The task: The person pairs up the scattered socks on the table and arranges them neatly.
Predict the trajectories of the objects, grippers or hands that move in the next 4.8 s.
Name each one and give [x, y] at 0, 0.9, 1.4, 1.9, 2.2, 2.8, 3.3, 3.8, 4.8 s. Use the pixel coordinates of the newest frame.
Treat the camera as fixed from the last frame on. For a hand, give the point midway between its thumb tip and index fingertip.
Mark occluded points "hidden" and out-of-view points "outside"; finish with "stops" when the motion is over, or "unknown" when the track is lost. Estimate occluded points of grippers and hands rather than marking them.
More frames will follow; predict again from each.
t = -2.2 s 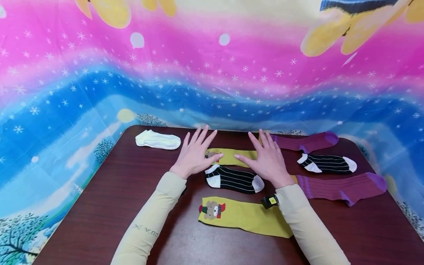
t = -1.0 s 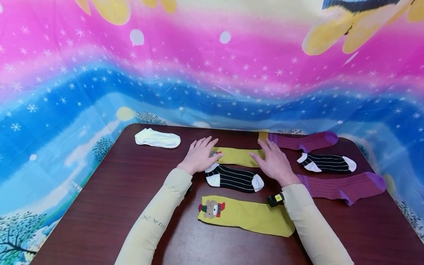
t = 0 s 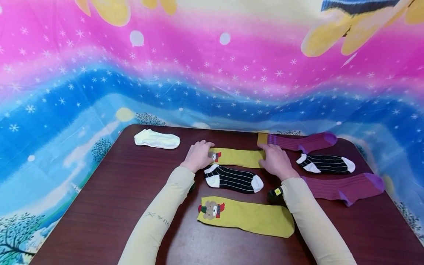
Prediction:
yellow bear sock: [238, 158] [237, 158] [238, 157] [238, 156] [236, 155] [235, 152] [231, 150] [225, 148] [212, 144]
left hand: [215, 152] [213, 154] [213, 156] [212, 157] [210, 155] [206, 151] [203, 147] [195, 144] [182, 136]
right hand: [262, 152] [264, 154] [266, 156] [265, 159] [265, 159] [266, 158] [264, 156] [260, 155] [245, 147]

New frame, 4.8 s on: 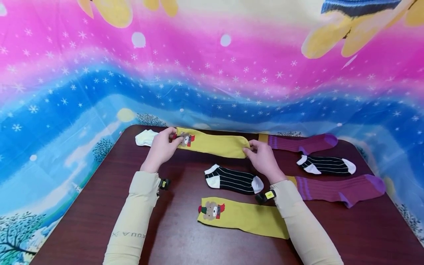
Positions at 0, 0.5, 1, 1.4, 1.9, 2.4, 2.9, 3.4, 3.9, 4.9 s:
yellow bear sock: [212, 144] [203, 143] [192, 144] [183, 144] [171, 147] [161, 144] [159, 152] [160, 159] stops
left hand: [182, 136] [172, 133] [161, 132] [153, 130] [141, 131] [130, 128] [130, 139] [131, 151] stops
right hand: [245, 148] [237, 148] [228, 149] [219, 151] [207, 153] [198, 148] [193, 154] [194, 160] [193, 160] [196, 160]

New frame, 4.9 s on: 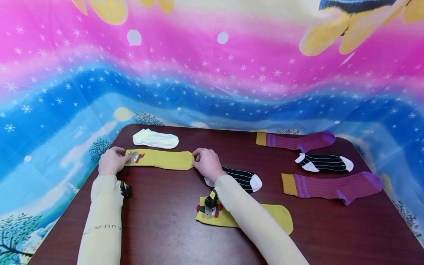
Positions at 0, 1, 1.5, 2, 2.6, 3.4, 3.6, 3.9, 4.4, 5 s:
left hand: [128, 153] [138, 127] [153, 128] unknown
right hand: [194, 159] [196, 141] [199, 139] [206, 142] unknown

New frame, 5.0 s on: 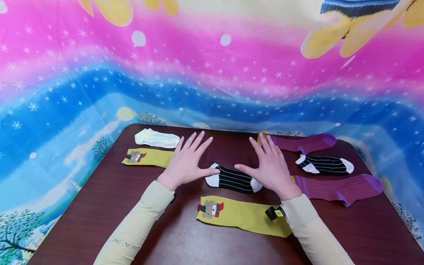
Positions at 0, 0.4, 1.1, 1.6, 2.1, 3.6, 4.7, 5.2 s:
yellow bear sock: [245, 216] [245, 216] [245, 216] [245, 216] [245, 216] [244, 215] [239, 194] [236, 182]
left hand: [217, 153] [219, 157] [222, 169] [221, 181] [216, 194] [210, 209] [208, 182] [207, 169]
right hand: [247, 152] [251, 153] [258, 162] [264, 173] [269, 190] [281, 218] [276, 206] [272, 197]

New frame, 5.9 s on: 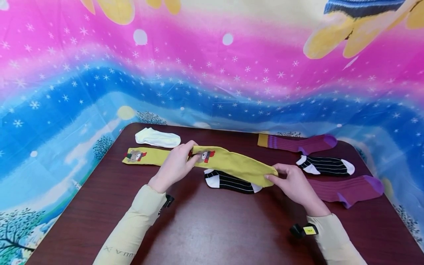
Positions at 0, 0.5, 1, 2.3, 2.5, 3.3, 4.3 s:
yellow bear sock: [234, 165] [231, 159] [231, 157] [221, 154] [218, 154] [204, 145] [180, 138]
left hand: [202, 155] [199, 151] [197, 151] [187, 148] [185, 146] [170, 136] [145, 122]
right hand: [268, 176] [266, 169] [267, 164] [256, 158] [253, 157] [240, 148] [216, 142]

